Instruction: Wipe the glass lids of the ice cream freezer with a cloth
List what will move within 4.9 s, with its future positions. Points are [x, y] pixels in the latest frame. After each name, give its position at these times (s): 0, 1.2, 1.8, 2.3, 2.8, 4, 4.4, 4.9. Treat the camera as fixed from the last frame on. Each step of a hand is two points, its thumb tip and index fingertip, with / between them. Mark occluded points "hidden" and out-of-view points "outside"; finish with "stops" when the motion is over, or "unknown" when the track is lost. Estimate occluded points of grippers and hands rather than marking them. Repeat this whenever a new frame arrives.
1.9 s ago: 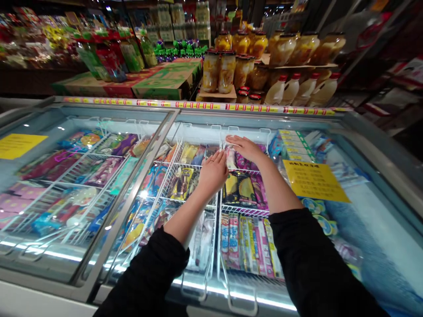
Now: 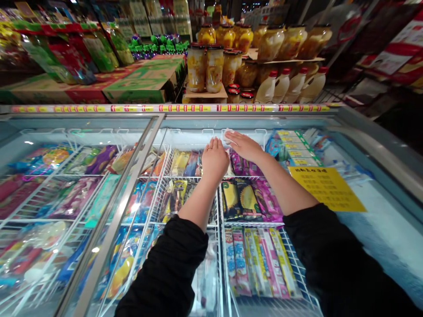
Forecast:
small white cloth: [227, 137] [230, 148] [228, 138] [229, 130] [227, 128] [224, 123] [234, 126] [223, 126]
right hand: [231, 145]/[223, 135] [234, 158]/[224, 147] [230, 146]/[223, 136] [228, 137]/[223, 129] [227, 135]/[223, 127] [223, 130]/[220, 123] [233, 132]/[229, 124] [223, 130]/[219, 124]

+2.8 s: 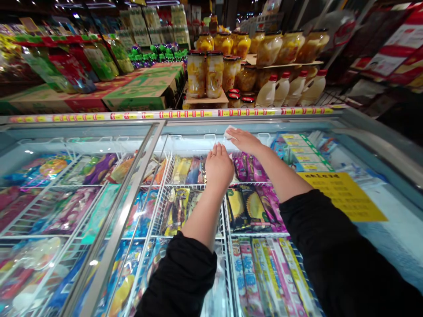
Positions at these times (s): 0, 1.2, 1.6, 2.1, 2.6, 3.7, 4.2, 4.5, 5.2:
small white cloth: [229, 133] [226, 128] [237, 131] [225, 131] [222, 125] [229, 125] [228, 127] [240, 125] [241, 126]
right hand: [230, 140]/[225, 132] [225, 135]/[222, 128] [236, 136]/[231, 129] [225, 136]/[221, 129] [222, 129]/[219, 122] [228, 128]/[226, 121] [227, 132]/[224, 125] [237, 129]/[236, 124] [238, 131]/[236, 125]

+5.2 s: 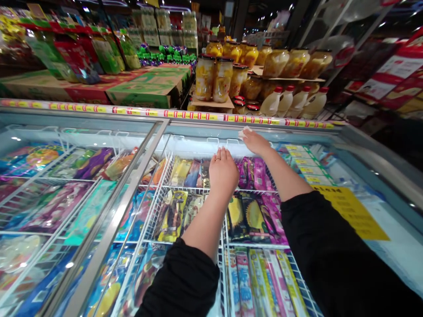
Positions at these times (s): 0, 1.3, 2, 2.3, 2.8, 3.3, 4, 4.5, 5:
small white cloth: [244, 133] [234, 130] [236, 133] [241, 135] [239, 138] [244, 142] [237, 143] [240, 148] [243, 152]
left hand: [231, 162]/[226, 150] [231, 162]/[226, 150] [231, 162]/[226, 150] [231, 163]/[226, 150] [231, 163]/[226, 150] [230, 162]/[226, 150] [228, 161]/[227, 152] [230, 177]/[230, 168] [230, 181]/[231, 170]
right hand: [241, 137]/[240, 131] [234, 133]/[231, 127] [236, 139]/[232, 132] [237, 140]/[235, 133] [240, 143]/[235, 135] [245, 149]/[239, 140] [239, 149]/[234, 140] [241, 155]/[234, 146] [245, 159]/[239, 149]

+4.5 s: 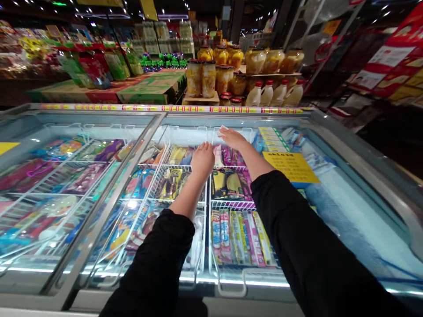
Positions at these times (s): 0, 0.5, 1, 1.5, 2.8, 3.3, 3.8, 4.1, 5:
small white cloth: [222, 132] [224, 135] [224, 137] [227, 142] [225, 153] [226, 162] [228, 165] [227, 157] [228, 164]
left hand: [210, 151]/[211, 146] [210, 153]/[212, 147] [210, 152]/[212, 147] [210, 152]/[211, 147] [211, 163]/[215, 156] [214, 178]/[216, 165] stops
right hand: [222, 137]/[218, 131] [226, 140]/[222, 133] [225, 141]/[221, 135] [227, 147]/[223, 138] [228, 161]/[222, 150] [229, 172]/[222, 160] [231, 176]/[223, 163] [228, 164]/[224, 153] [230, 174]/[223, 162]

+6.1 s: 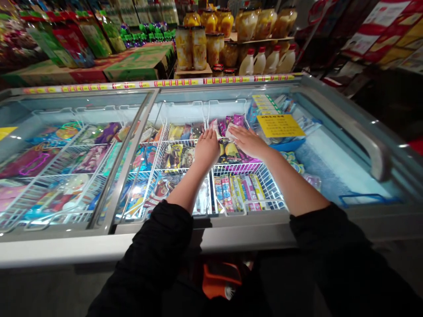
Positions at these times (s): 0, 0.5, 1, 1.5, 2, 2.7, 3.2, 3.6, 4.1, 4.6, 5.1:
small white cloth: [231, 131] [231, 131] [229, 132] [228, 132] [229, 134] [227, 141] [229, 154] [228, 145] [232, 152] [234, 162] [233, 173]
left hand: [215, 141]/[216, 131] [215, 142]/[215, 130] [215, 142]/[215, 130] [215, 142]/[215, 130] [215, 142]/[216, 130] [215, 142]/[217, 133] [216, 159]/[217, 147] [215, 159]/[217, 146] [216, 159]/[216, 146] [215, 172]/[214, 157] [215, 171]/[215, 157]
right hand: [235, 140]/[225, 128] [234, 140]/[225, 128] [232, 141]/[223, 129] [231, 141]/[221, 130] [231, 144]/[222, 132] [232, 150]/[224, 138] [234, 162]/[223, 150] [231, 155]/[223, 142] [233, 161]/[225, 148] [237, 172]/[229, 157] [237, 184]/[227, 167]

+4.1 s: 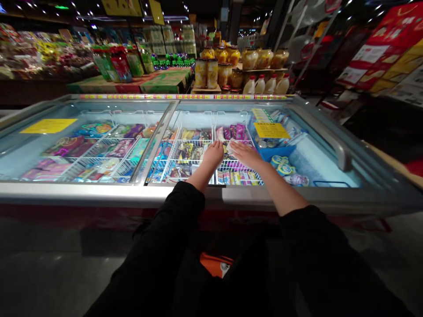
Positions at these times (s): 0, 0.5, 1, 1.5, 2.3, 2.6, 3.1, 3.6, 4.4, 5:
small white cloth: [232, 146] [234, 152] [232, 160] [229, 165] [236, 165] [228, 176] [221, 192] [233, 191] [254, 177] [240, 166]
left hand: [220, 149]/[221, 141] [218, 157]/[218, 148] [218, 157]/[219, 148] [218, 158]/[219, 148] [218, 158]/[220, 149] [217, 158]/[220, 149] [213, 171]/[218, 162] stops
right hand: [232, 152]/[227, 143] [235, 160]/[229, 150] [235, 167]/[227, 156] [235, 174]/[223, 165] [242, 175]/[227, 166] [239, 181]/[221, 175] [233, 194]/[214, 182] [242, 195]/[226, 183] [254, 184]/[243, 175] [241, 174]/[232, 164]

